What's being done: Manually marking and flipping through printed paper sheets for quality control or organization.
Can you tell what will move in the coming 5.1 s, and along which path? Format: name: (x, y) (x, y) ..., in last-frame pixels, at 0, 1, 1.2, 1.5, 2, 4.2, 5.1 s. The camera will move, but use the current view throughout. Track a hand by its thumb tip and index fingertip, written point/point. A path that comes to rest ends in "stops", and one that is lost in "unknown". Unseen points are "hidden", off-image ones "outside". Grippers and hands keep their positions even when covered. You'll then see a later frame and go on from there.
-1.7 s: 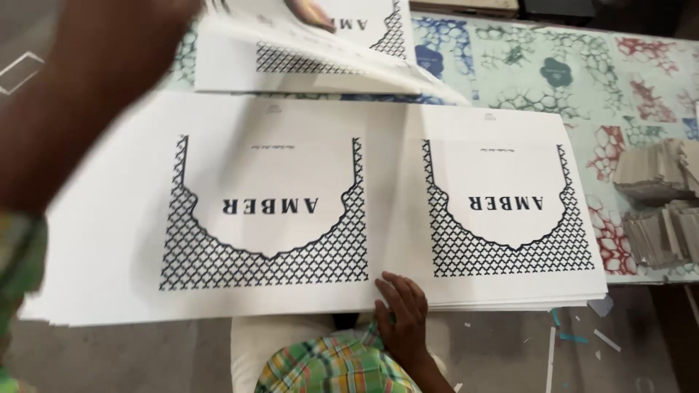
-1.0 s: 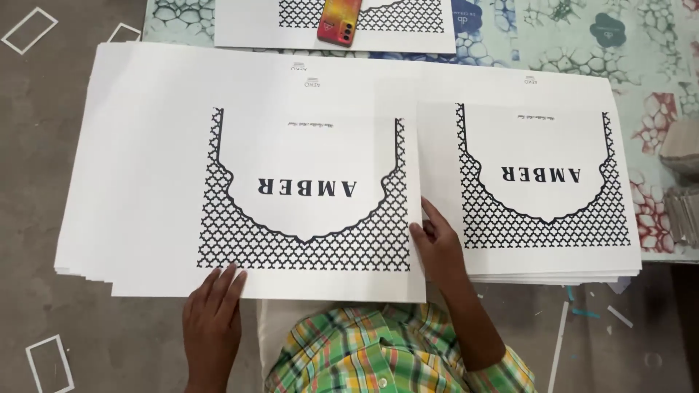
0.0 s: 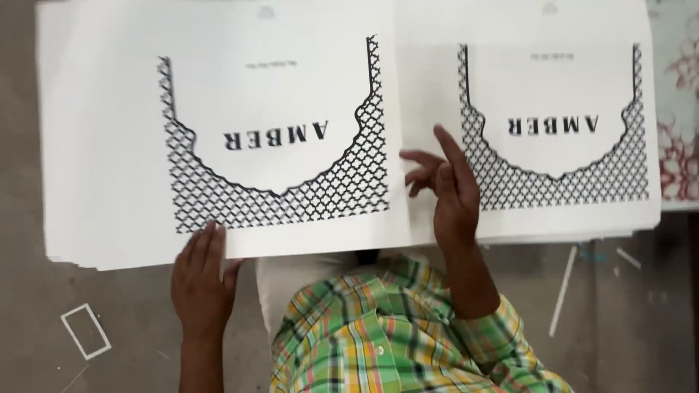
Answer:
white AMBER printed sheet: outside outside outside outside outside outside (542, 85)
left hand: (239, 263)/(219, 233) (254, 258)/(226, 225) (252, 251)/(222, 220) (346, 182)/(335, 150) (396, 78)/(418, 51) (388, 35)/(389, 16) (393, 69)/(384, 33)
right hand: (444, 168)/(436, 134) (391, 183)/(396, 156) (389, 184)/(394, 158) (391, 180)/(394, 157) (405, 176)/(401, 159) outside (482, 228)/(477, 217)

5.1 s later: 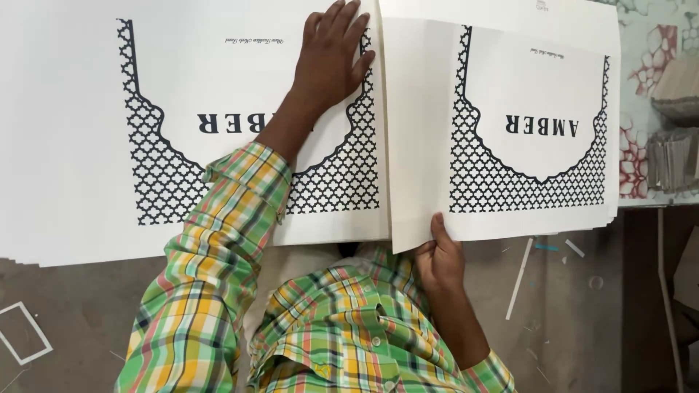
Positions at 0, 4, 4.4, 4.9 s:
white AMBER printed sheet: (508, 120) (498, 102) (503, 111) (500, 113)
right hand: (439, 217)/(436, 206) (385, 218)/(384, 201) (391, 229)/(390, 204) (387, 230)/(390, 200)

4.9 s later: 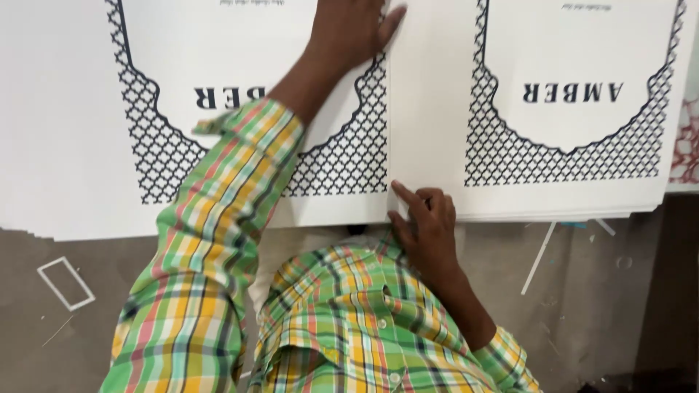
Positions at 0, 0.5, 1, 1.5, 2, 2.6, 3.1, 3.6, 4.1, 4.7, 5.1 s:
white AMBER printed sheet: (533, 83) (567, 67) stops
white AMBER printed sheet: hidden hidden hidden hidden outside outside outside outside outside outside (308, 66)
right hand: (391, 219)/(395, 187) (386, 223)/(396, 193) (397, 208)/(404, 187) (384, 209)/(403, 181) (398, 199)/(395, 186) (403, 186)/(401, 170) (399, 183)/(396, 168) (400, 177)/(398, 163) (400, 177)/(397, 164) (409, 174)/(407, 161) (471, 147)/(452, 139)

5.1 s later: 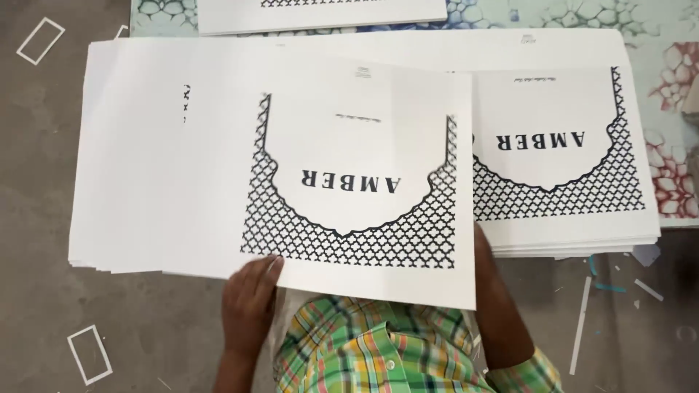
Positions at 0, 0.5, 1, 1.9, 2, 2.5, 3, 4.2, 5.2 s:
white AMBER printed sheet: (319, 169) (266, 153) (257, 157) stops
left hand: (269, 275)/(275, 258) (244, 275)/(237, 252) (248, 276)/(224, 254) (245, 272)/(229, 253) (245, 271)/(228, 251) (361, 176)/(359, 153) (388, 139)/(382, 122) (396, 146)/(384, 142) (386, 127)/(386, 119)
right hand: (457, 222)/(442, 217) (394, 178)/(416, 144) (388, 186)/(409, 155) (390, 187)/(401, 160) (391, 187)/(401, 160) (392, 188)/(403, 160) (424, 122)/(433, 94) (438, 58)/(441, 52) (437, 58)/(438, 55)

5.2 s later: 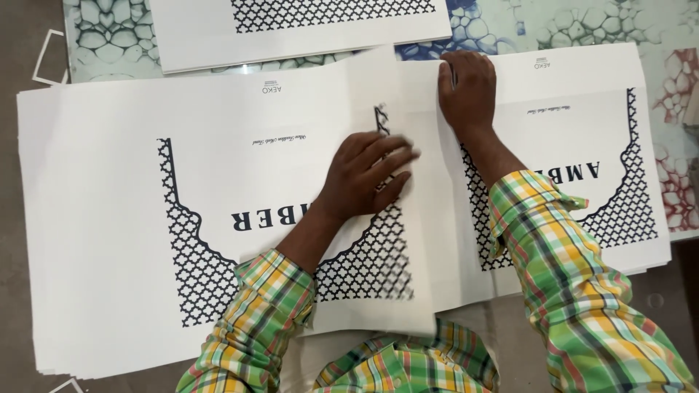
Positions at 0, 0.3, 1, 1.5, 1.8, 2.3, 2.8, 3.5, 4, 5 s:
left hand: (406, 169)/(405, 158) (399, 163)/(400, 156) (396, 163)/(401, 154) (397, 162)/(402, 153) (397, 160)/(401, 152) (397, 160)/(401, 152) (397, 160)/(401, 152) (406, 172)/(404, 159) (412, 180)/(383, 187) (408, 169)/(388, 178)
right hand: (444, 66)/(444, 60) (444, 65)/(444, 58) (445, 66)/(445, 60) (448, 69)/(448, 61) (452, 70)/(454, 59) (454, 73)/(461, 62) (447, 73)/(449, 61) (449, 72)/(450, 58) (458, 70)/(459, 71) (455, 71)/(461, 77)

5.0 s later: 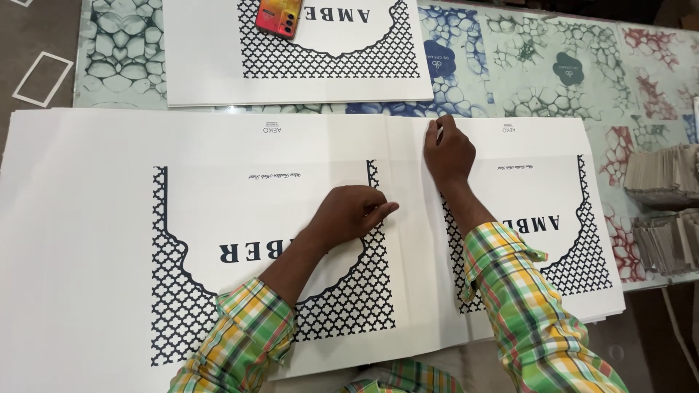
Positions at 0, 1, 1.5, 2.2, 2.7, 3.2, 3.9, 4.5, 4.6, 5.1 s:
white AMBER printed sheet: (297, 25) (297, 25) (297, 25) (297, 25) outside outside (556, 243) (508, 267) (512, 267) (568, 259)
left hand: (395, 207)/(376, 215) (395, 202)/(374, 212) (387, 196)/(384, 196) (384, 201)/(385, 195) (380, 195)/(381, 191) (383, 199)/(384, 196) (369, 193)/(365, 169) (357, 180)/(355, 152) (358, 174)/(357, 145) (377, 163)/(383, 138)
right hand: (433, 123)/(437, 128) (434, 123)/(437, 128) (429, 132)/(434, 136) (403, 47)/outside (361, 24)/outside (448, 30)/(456, 21) (486, 300)/(476, 285) (451, 318)/(448, 306) (449, 314)/(446, 301) (450, 300)/(445, 285)

